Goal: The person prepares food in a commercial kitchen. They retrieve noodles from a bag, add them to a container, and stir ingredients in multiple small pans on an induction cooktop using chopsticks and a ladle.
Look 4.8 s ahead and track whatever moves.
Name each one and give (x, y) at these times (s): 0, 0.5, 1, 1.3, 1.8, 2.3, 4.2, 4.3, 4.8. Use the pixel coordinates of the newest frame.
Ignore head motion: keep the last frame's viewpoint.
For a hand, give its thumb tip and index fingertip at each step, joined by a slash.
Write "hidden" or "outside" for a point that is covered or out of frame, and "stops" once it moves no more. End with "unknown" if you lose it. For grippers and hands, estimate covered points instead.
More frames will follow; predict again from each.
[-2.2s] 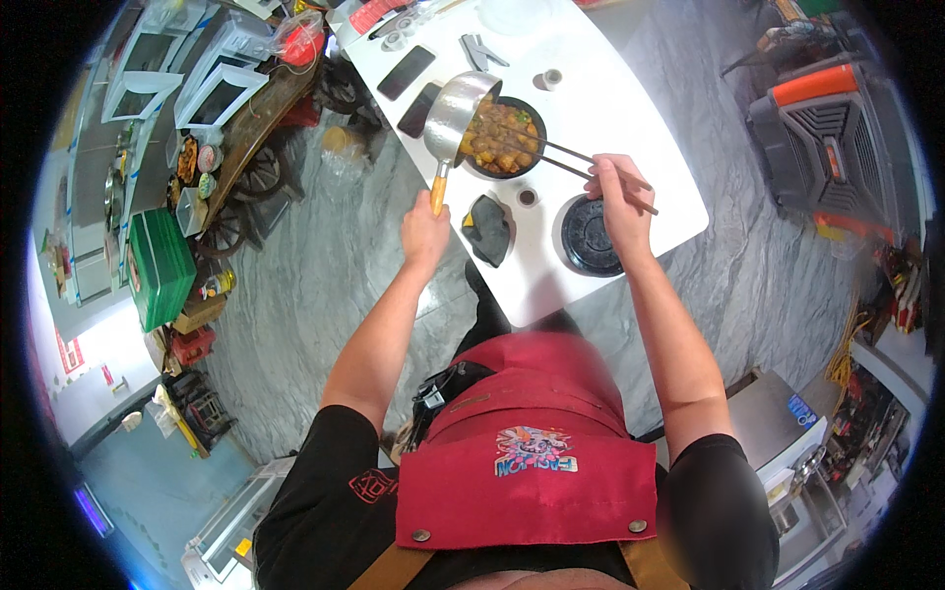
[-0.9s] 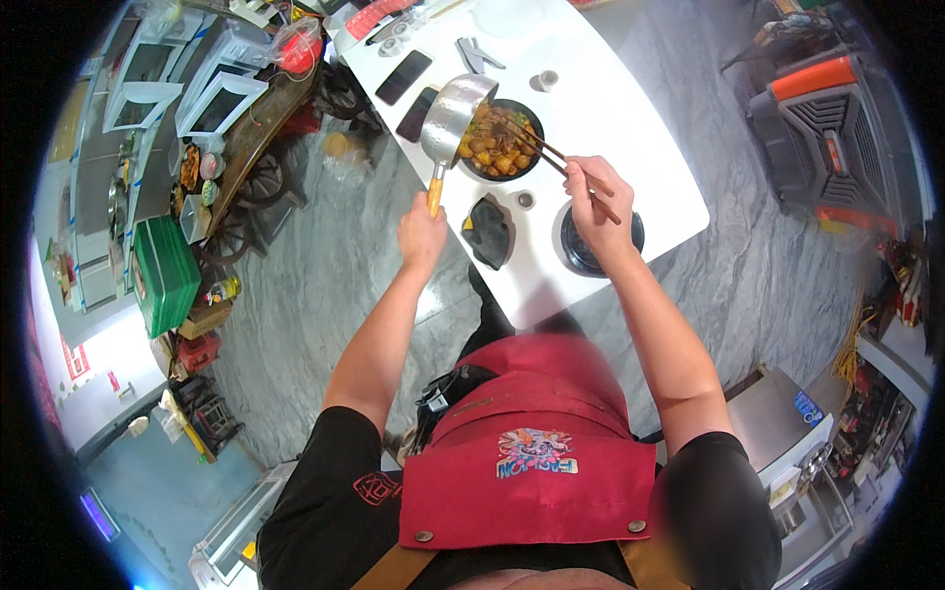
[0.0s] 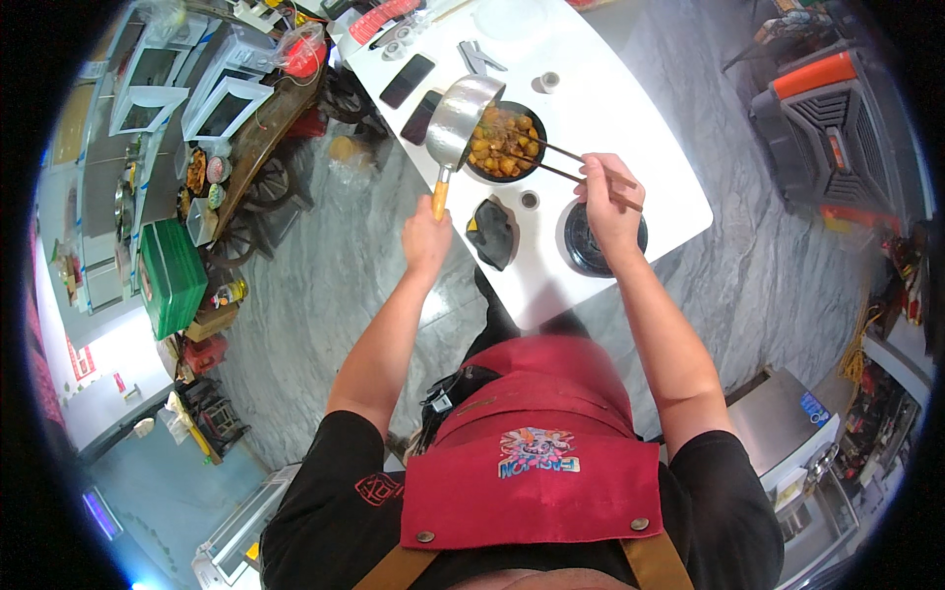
steel saucepan with wooden handle: (459, 122) (470, 123) (461, 125) (473, 127) (473, 125) (464, 122) (458, 119) (483, 124) (696, 438)
pair of long brown chopsticks: (570, 167) (577, 165) (557, 172) (562, 165) (564, 173) (572, 163) (585, 169) (601, 184) (658, 488)
left hand: (446, 210)/(433, 209) (456, 212)/(443, 208) (455, 215)/(441, 215) (454, 217)/(441, 216) (452, 213)/(438, 212) (450, 212)/(438, 212) (450, 216)/(443, 220) (463, 236)/(454, 239) (595, 408)/(592, 398)
right hand: (590, 161)/(583, 163) (600, 162)/(593, 165) (564, 172)/(563, 174) (570, 168)/(569, 169) (560, 175)/(561, 176) (575, 161)/(569, 162) (627, 179)/(620, 172) (658, 216)/(650, 207) (649, 505)/(650, 495)

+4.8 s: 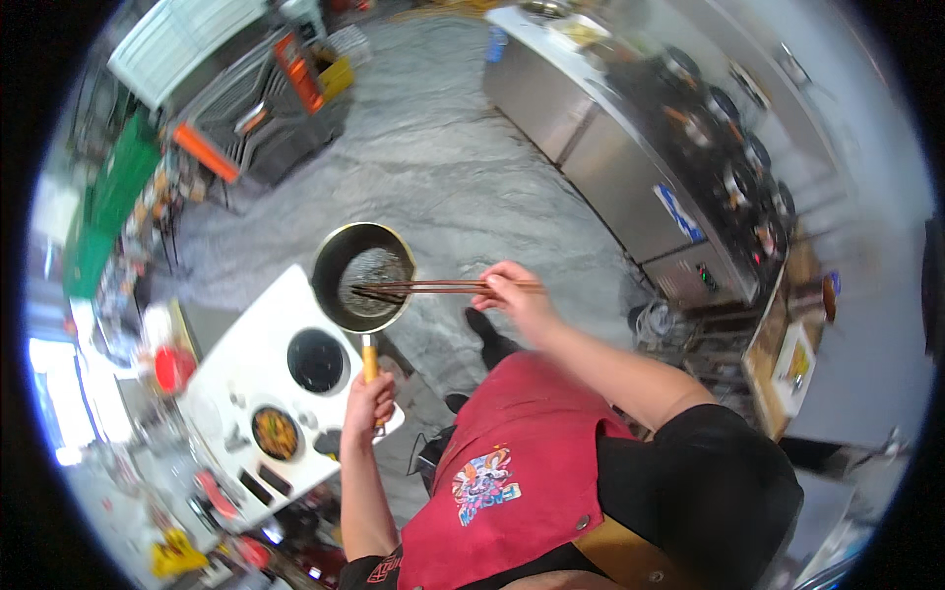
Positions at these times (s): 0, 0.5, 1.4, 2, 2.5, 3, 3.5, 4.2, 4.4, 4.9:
steel saucepan with wooden handle: (365, 282) (612, 128) (664, 75) (665, 84) stops
pair of long brown chopsticks: (446, 288) (689, 208) (708, 116) (708, 127) stops
pair of long brown chopsticks: hidden hidden hidden (785, 223) (790, 247) (814, 265) (792, 262) (797, 267) (792, 263) (799, 276)
left hand: (389, 374)/(381, 377) (561, 192)/(558, 193) (634, 89)/(631, 89) (570, 63)/(566, 65) (583, 179)/(575, 172) (579, 227)/(577, 217) (581, 229)/(577, 221) (587, 243)/(580, 238) stops
right hand: (491, 277)/(482, 279) (729, 255)/(724, 250) (695, 134)/(701, 128) (781, 226)/(780, 216) (791, 251)/(790, 246) (826, 271)/(816, 267) (796, 265)/(796, 262) (801, 267)/(799, 265) (796, 264)/(794, 263) (806, 280)/(803, 278)

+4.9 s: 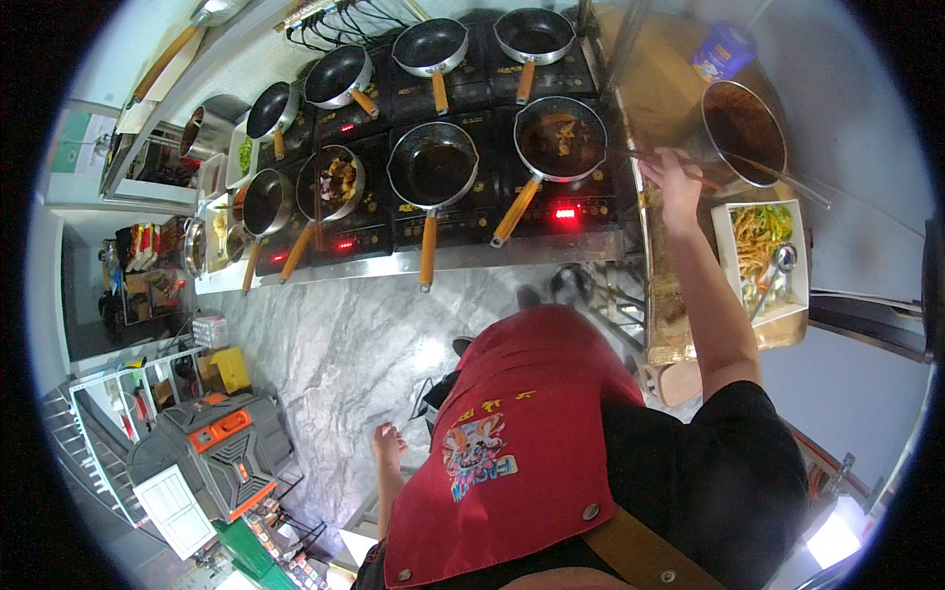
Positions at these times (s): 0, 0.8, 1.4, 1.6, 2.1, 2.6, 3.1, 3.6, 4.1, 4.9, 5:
pair of long brown chopsticks: (645, 159) (620, 153) (607, 146) (614, 142) (616, 139) (631, 139) (628, 142) (616, 142) (616, 140) (598, 153) (597, 151)
right hand: (665, 149)/(656, 150) (623, 145)/(618, 145) (606, 138)/(603, 140) (614, 131)/(611, 133) (611, 127)/(610, 131) (622, 118)/(620, 121) (625, 129)/(622, 133) (615, 127)/(613, 132) (616, 127)/(614, 130) (600, 148)/(601, 153) (596, 147)/(598, 151)

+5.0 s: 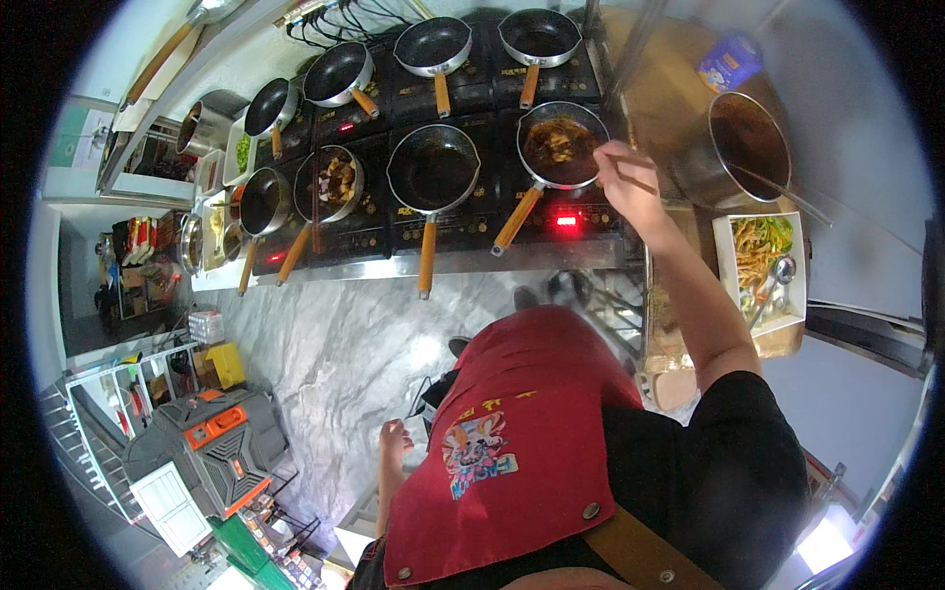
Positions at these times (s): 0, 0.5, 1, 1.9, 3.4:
pair of long brown chopsticks: (602, 161) (604, 170) (647, 164) (608, 165) hidden
left hand: (401, 420)/(401, 419) (400, 418)/(400, 416) (401, 415)/(402, 414) (409, 429)/(408, 427) (552, 587)/(554, 581)
right hand: (602, 157)/(604, 161) (604, 168)/(603, 168) (637, 148)/(633, 149) (609, 160)/(604, 147) (451, 493)/(458, 483)

